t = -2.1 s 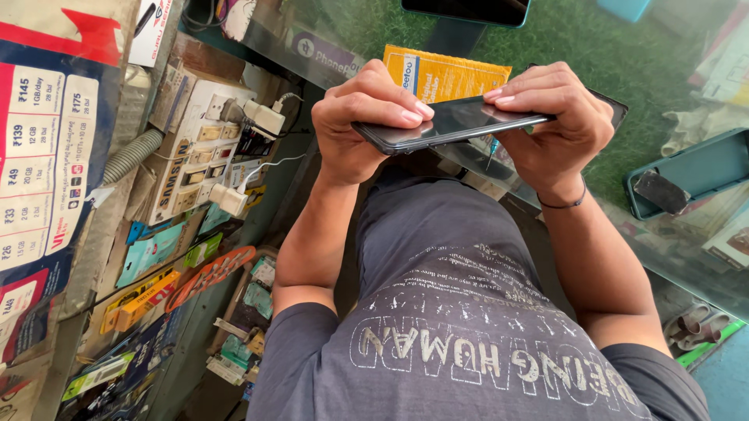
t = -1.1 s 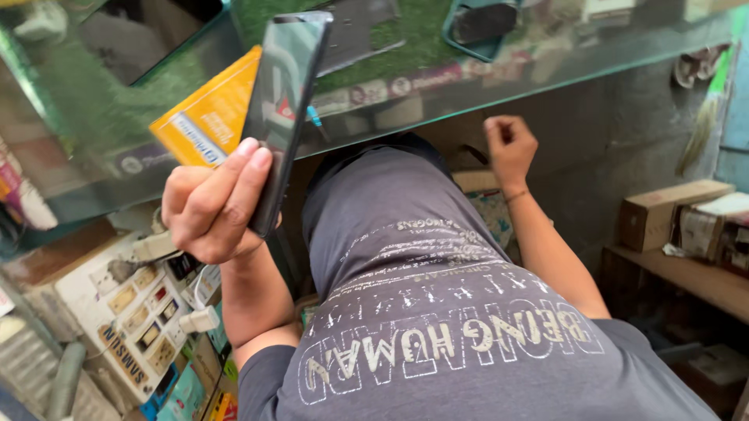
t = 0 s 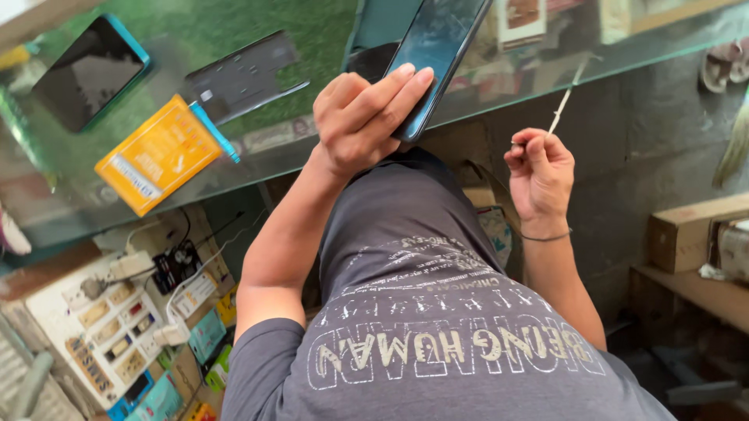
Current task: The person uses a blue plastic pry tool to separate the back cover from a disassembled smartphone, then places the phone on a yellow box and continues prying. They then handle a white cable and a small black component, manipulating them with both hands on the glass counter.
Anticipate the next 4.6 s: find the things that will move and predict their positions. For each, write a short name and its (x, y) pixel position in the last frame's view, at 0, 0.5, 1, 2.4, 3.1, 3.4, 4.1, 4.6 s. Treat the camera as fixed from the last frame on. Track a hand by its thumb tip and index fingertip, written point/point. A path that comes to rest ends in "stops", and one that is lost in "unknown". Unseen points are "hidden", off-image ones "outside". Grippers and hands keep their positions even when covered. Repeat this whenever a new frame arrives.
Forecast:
black smartphone without back cover: (437, 53) (516, 43) (534, 51) (535, 54) (536, 55) (532, 57) (540, 66) (485, 49)
SIM ejector pin on white string: (550, 129) (565, 103) (556, 108) (563, 120) (564, 121) (568, 113) (584, 118) hidden
small black SIM tray: hidden hidden hidden hidden hidden hidden (546, 122) (489, 127)
left hand: (412, 103)/(426, 76) (481, 77)/(519, 51) (508, 92)/(540, 58) (504, 86)/(548, 59) (503, 89)/(549, 64) (498, 93)/(543, 66) (502, 98)/(547, 76) (442, 96)/(487, 76)
right hand: (540, 139)/(528, 136) (546, 115)/(547, 104) (540, 112)/(545, 96) (550, 113)/(552, 107) (544, 116)/(550, 112) (542, 106)/(547, 108) (564, 125)/(564, 125) (545, 134)/(565, 138)

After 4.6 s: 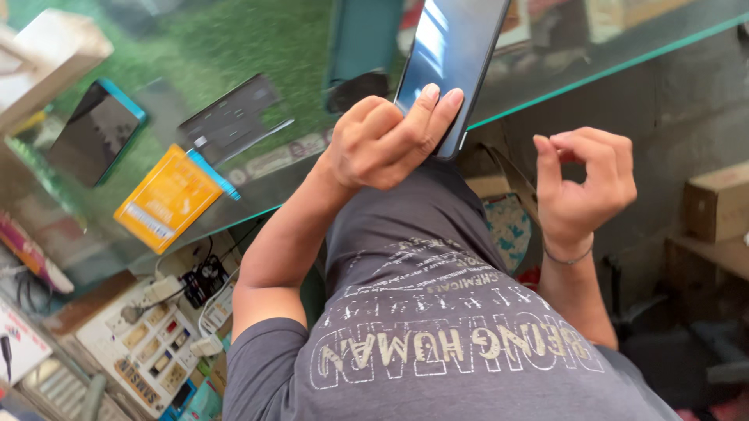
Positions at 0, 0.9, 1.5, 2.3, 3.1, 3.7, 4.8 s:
black smartphone without back cover: (449, 64) (212, 169) (225, 178) (224, 174) (215, 183) (209, 187) (198, 194)
small black SIM tray: (462, 140) (193, 129) (208, 127) (213, 124) (204, 110) (200, 149) (184, 156)
left hand: (415, 112)/(453, 93) (210, 163)/(203, 156) (220, 169)/(220, 154) (219, 164)/(223, 150) (207, 176)/(211, 162) (204, 181)/(206, 165) (193, 191)/(194, 173)
right hand: (529, 132)/(549, 135) (201, 127)/(198, 119) (215, 122)/(212, 116) (218, 116)/(219, 110) (210, 106)/(214, 103) (191, 134)/(199, 134) (176, 140)/(188, 141)

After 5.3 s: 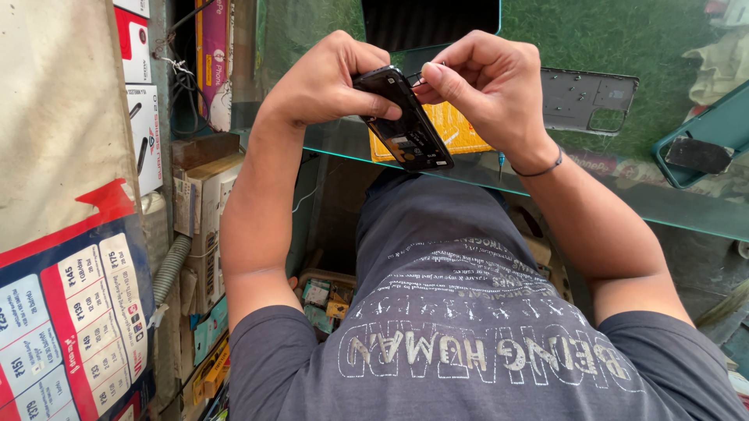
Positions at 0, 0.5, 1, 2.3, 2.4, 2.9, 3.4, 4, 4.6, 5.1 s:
small black SIM tray: (418, 81) (417, 79) (418, 71) (361, 91) (366, 92) (393, 69) (402, 82) (422, 120) (482, 196) (496, 205)
white nano SIM card: (447, 74) (447, 74) (447, 74) (447, 74) (447, 74) hidden hidden hidden (524, 192) (533, 198)
left hand: (390, 118)/(380, 105) (390, 117)/(382, 103) (390, 113)/(391, 98) (350, 76)/(357, 56) (357, 73)/(363, 56) (382, 73)/(392, 40) (394, 87)/(402, 50) (427, 133)/(412, 101) (485, 204)/(462, 191) (502, 214)/(476, 199)
right hand: (432, 67)/(433, 70) (429, 64)/(432, 69) (417, 96)/(420, 71) (421, 137)/(420, 118) (442, 107)/(442, 99) (458, 73)/(461, 68) (456, 73)/(458, 70) (492, 85)/(502, 77) (534, 194)/(544, 184) (541, 199)/(559, 183)

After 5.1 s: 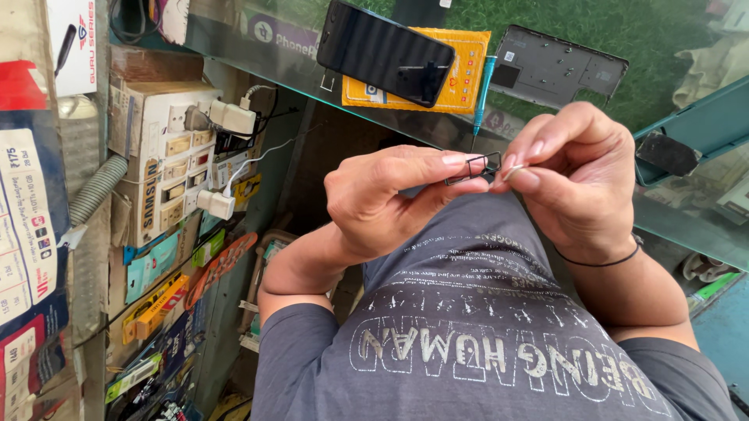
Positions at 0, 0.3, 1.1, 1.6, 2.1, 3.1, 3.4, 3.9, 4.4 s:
small black SIM tray: (473, 170) (488, 159) (487, 150) (475, 150) (467, 142) (466, 140) (466, 139) (464, 131) (448, 119)
white nano SIM card: (513, 171) (499, 155) (489, 147) (473, 146) (464, 138) (464, 136) (463, 134) (465, 129) hidden
left hand: (478, 182)/(453, 159) (482, 176)/(464, 155) (474, 160)/(469, 146) (466, 155)/(453, 133) (462, 143)/(447, 126) (455, 139)/(454, 127) (459, 136)/(453, 122) (461, 133)/(456, 116) (434, 122)/(434, 110)
right hand: (520, 174)/(542, 160) (504, 164)/(533, 144) (491, 160)/(507, 140) (470, 151)/(493, 136) (463, 144)/(484, 131) (462, 138)/(482, 127) (462, 136)/(480, 127) (465, 132)/(485, 127) (476, 99)/(489, 78)

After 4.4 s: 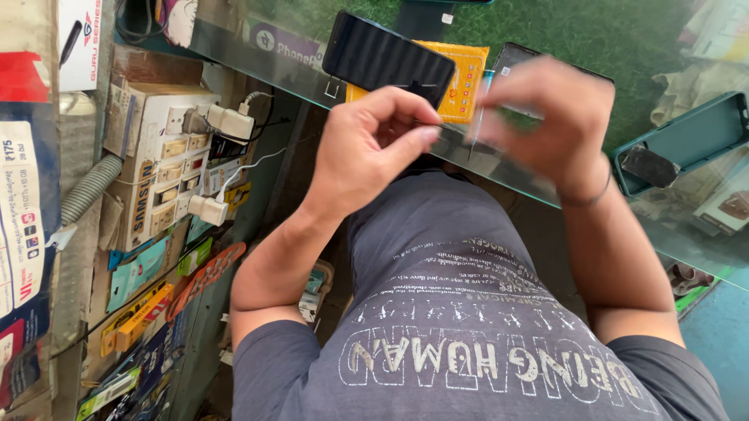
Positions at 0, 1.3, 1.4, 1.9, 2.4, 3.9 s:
small black SIM tray: (447, 131) (440, 123) (447, 123) (462, 129) stops
white nano SIM card: (447, 19) hidden hidden (469, 130) stops
left hand: (434, 133)/(433, 121) (431, 125)/(428, 112) (436, 125)/(432, 112) (453, 128)/(450, 114) (460, 136)/(458, 127) (457, 130)/(456, 122)
right hand: (473, 113)/(487, 93) (479, 63)/(489, 55) (487, 90)/(495, 81) (482, 134)/(491, 91) (483, 139)/(479, 126) (487, 118)/(489, 109)

